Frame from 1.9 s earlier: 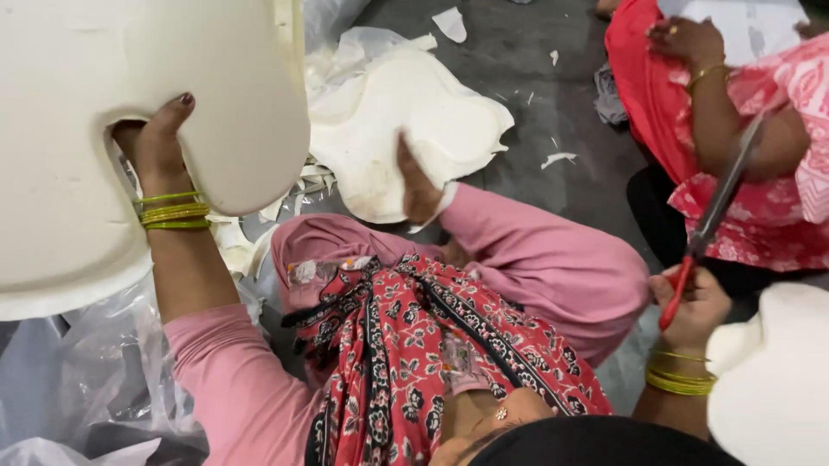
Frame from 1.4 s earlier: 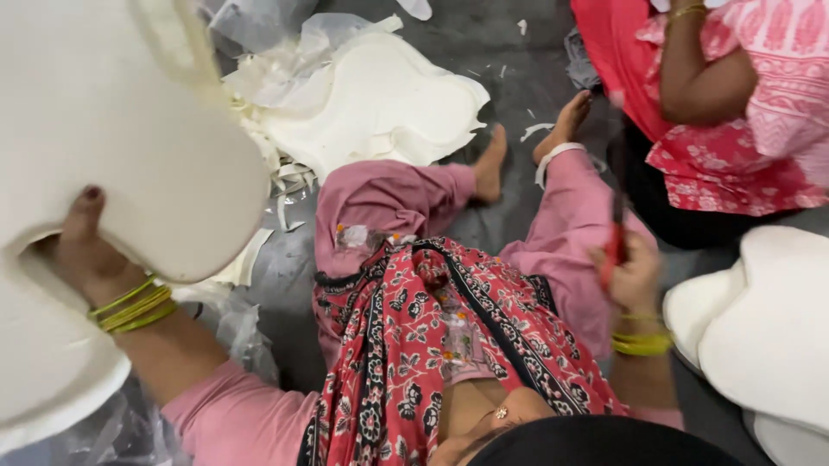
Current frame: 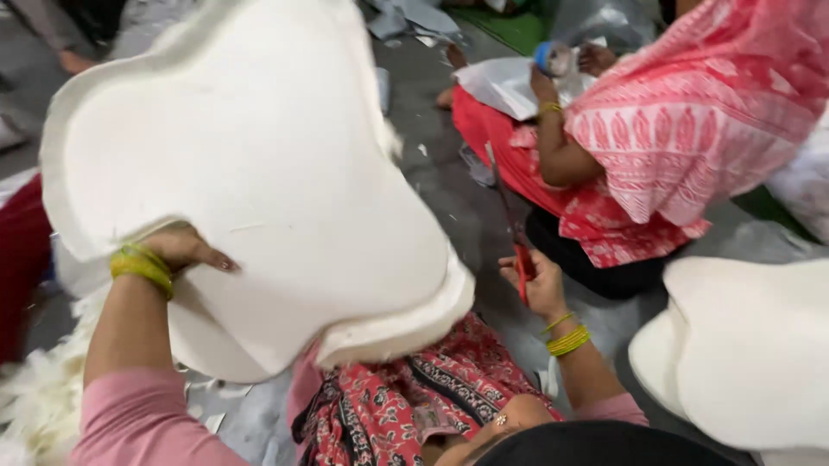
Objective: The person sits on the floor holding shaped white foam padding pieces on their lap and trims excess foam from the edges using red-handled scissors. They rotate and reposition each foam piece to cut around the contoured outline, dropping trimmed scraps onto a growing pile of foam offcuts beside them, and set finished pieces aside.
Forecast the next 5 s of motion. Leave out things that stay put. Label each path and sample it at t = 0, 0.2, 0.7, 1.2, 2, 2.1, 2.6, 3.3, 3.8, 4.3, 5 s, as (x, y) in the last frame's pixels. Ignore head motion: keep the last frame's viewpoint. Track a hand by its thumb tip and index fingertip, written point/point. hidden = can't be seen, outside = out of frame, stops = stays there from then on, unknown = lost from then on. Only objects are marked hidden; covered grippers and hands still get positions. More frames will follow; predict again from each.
white contoured foam cushion: (253, 201) (320, 224) (349, 238) (350, 246) stops
red-handled scissors: (514, 239) (492, 258) (448, 212) (400, 242) (404, 241) stops
left hand: (227, 265)/(235, 262) (280, 246)/(276, 219) (379, 256)/(386, 226) (376, 292)/(367, 276) (373, 297)/(367, 287) (373, 297)/(368, 287) (372, 296)/(362, 274) (371, 296)/(365, 285) stops
right hand: (504, 270)/(510, 261) (478, 276)/(488, 274) (448, 231)/(440, 236) (405, 257)/(406, 265) stops

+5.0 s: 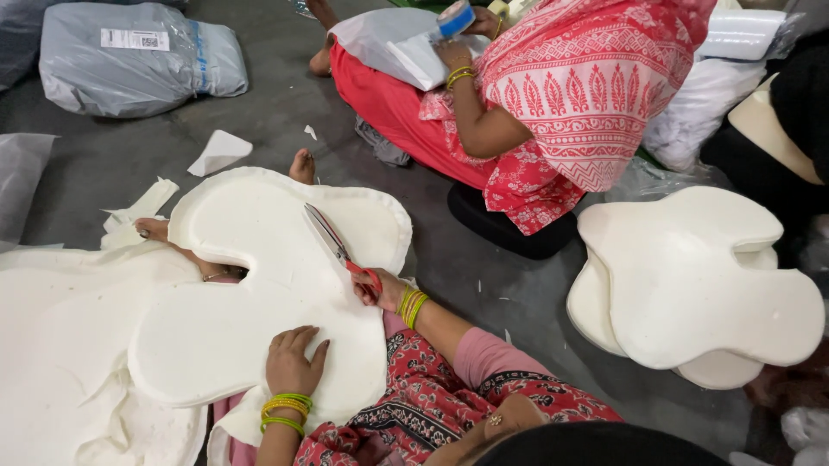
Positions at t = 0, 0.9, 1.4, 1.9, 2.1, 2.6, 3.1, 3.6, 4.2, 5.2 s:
white contoured foam cushion: (282, 298) (284, 297) (283, 297) (282, 296) (283, 295) (282, 294) (276, 284) (255, 290) (209, 268) (171, 287)
red-handled scissors: (347, 260) (346, 260) (346, 258) (345, 257) (345, 256) (346, 257) (353, 249) (371, 275) (376, 266) (294, 298)
left hand: (324, 342)/(315, 331) (324, 342)/(316, 331) (322, 341)/(314, 329) (322, 340)/(313, 328) (322, 339)/(314, 328) (323, 339)/(314, 329) (249, 345)/(234, 340) (146, 377)/(161, 381) (124, 364)/(156, 314) (185, 321)/(151, 302)
right hand: (353, 273)/(356, 283) (354, 274)/(357, 284) (353, 273)/(355, 283) (352, 272)/(355, 281) (353, 271)/(355, 281) (352, 271)/(356, 281) (353, 281)/(359, 281) (370, 312)/(376, 308) (377, 306)/(382, 301) (312, 330)/(320, 294)

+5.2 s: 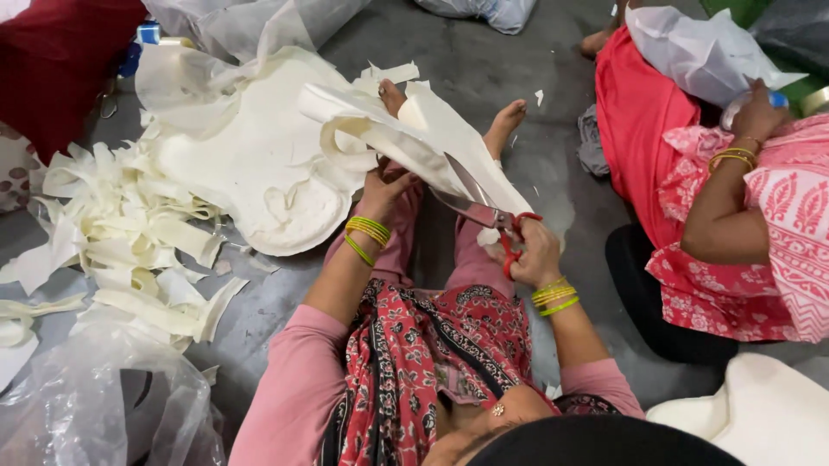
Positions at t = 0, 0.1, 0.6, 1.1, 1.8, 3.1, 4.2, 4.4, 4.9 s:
white contoured foam cushion: (421, 145) (421, 146) (422, 147) (424, 148) (438, 151) (460, 152) (451, 149) (442, 148) (420, 169)
red-handled scissors: (495, 217) (489, 214) (491, 214) (518, 213) (542, 199) (563, 155) (507, 126) (494, 123) (448, 160)
left hand: (413, 176)/(399, 146) (413, 177)/(400, 146) (421, 176)/(406, 147) (442, 178)/(426, 150) (468, 174)/(422, 142) (511, 181)/(445, 143) (503, 172)/(439, 144) (494, 169)/(430, 144) (426, 207)/(398, 176)
right hand: (489, 251)/(516, 229) (480, 250)/(508, 224) (486, 251)/(509, 229) (517, 254)/(549, 240) (546, 248)/(570, 224) (578, 209)/(617, 178) (522, 171)/(545, 138) (531, 153)/(539, 131) (477, 181)/(488, 127)

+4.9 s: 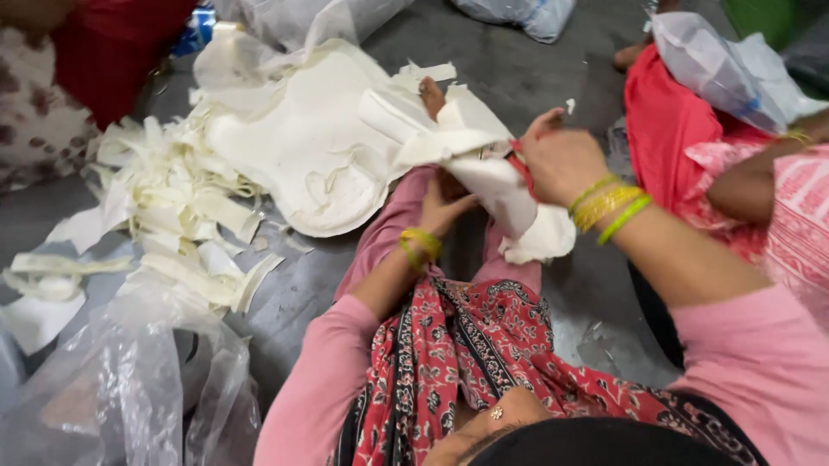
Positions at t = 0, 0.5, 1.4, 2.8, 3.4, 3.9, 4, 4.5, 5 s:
white contoured foam cushion: (466, 158) (460, 187) (455, 183) (505, 162) (512, 166) (502, 181) (503, 180) (507, 185) (502, 191)
red-handled scissors: (505, 150) (473, 261) (485, 268) (622, 256) (624, 268) (598, 280) (598, 284) (591, 290) (573, 287)
left hand: (473, 196)/(446, 162) (366, 233)/(365, 219) (336, 231)/(332, 226) (533, 213)/(506, 182) (508, 219)/(504, 195) (471, 244)/(486, 235) (471, 248)/(486, 238) (476, 265)/(487, 257) (469, 272)/(478, 263)
right hand: (532, 175)/(551, 120) (503, 280)/(512, 274) (506, 305)/(511, 309) (618, 308)/(662, 292) (632, 311)/(659, 296) (632, 322)/(640, 309) (634, 323)/(641, 316) (628, 317)/(633, 318) (608, 312)/(612, 313)

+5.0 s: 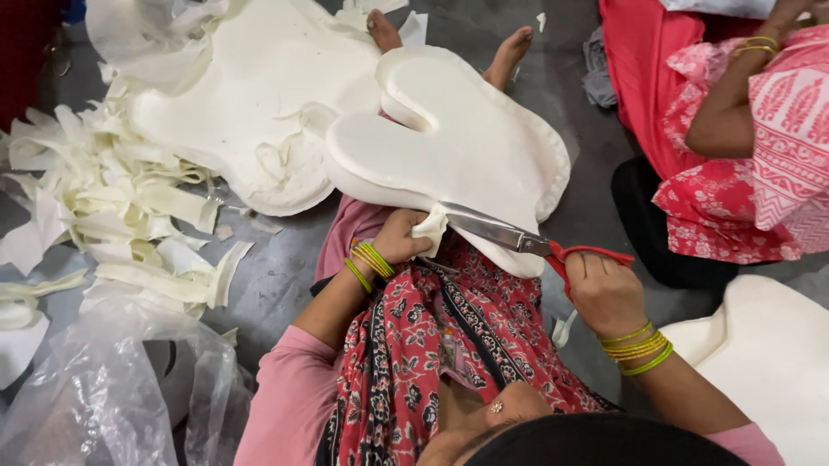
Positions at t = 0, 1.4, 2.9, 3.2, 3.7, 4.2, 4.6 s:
white contoured foam cushion: (451, 149) (449, 146) (337, 5) (339, 12) outside (278, 47) (276, 61)
red-handled scissors: (535, 245) (619, 236) (580, 229) (602, 223) (651, 174) (570, 175) (553, 180)
left hand: (428, 244)/(437, 232) (444, 131)/(411, 122) (314, 54)/(292, 19) (304, 40)/outside outside (241, 91)/(199, 11) (239, 113)/(197, 20)
right hand: (573, 266)/(577, 265) (584, 268)/(595, 266) (551, 261)/(560, 258) (564, 254)/(579, 245) (603, 215)/(627, 191) (538, 228)/(576, 177) (530, 223)/(554, 195)

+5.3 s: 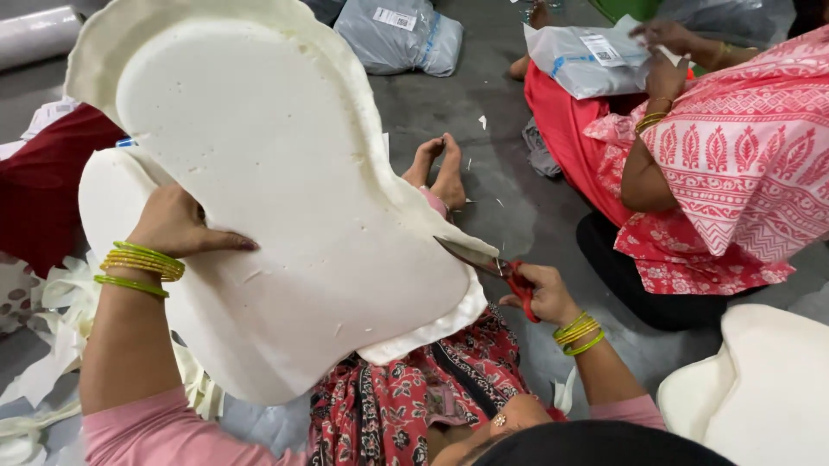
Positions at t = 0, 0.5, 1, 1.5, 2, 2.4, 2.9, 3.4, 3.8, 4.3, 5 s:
white contoured foam cushion: (272, 214) (277, 223) (294, 228) (301, 236) (302, 228) (270, 221) (258, 227) (255, 227) (262, 236) (274, 236) (272, 233)
red-handled scissors: (500, 268) (492, 275) (489, 278) (485, 275) (500, 269) (492, 279) (469, 282) (476, 281) (481, 289) (494, 281) (509, 267)
left hand: (246, 245)/(233, 195) (254, 256)/(243, 205) (267, 267)/(259, 210) (277, 269)/(258, 230) (271, 253)/(258, 216) (248, 250)/(229, 215) (236, 266)/(212, 223) (233, 266)/(214, 218) (236, 273)/(218, 219) (249, 275)/(227, 215) (248, 273)/(228, 222)
right hand: (501, 304)/(520, 284) (494, 314)/(516, 290) (490, 312)/(507, 290) (484, 309)/(494, 281) (490, 300)/(499, 291) (487, 322)/(492, 285) (461, 327)/(469, 283) (462, 321)/(478, 293) (472, 324)/(483, 295) (492, 320)/(500, 293) (504, 301)/(523, 291)

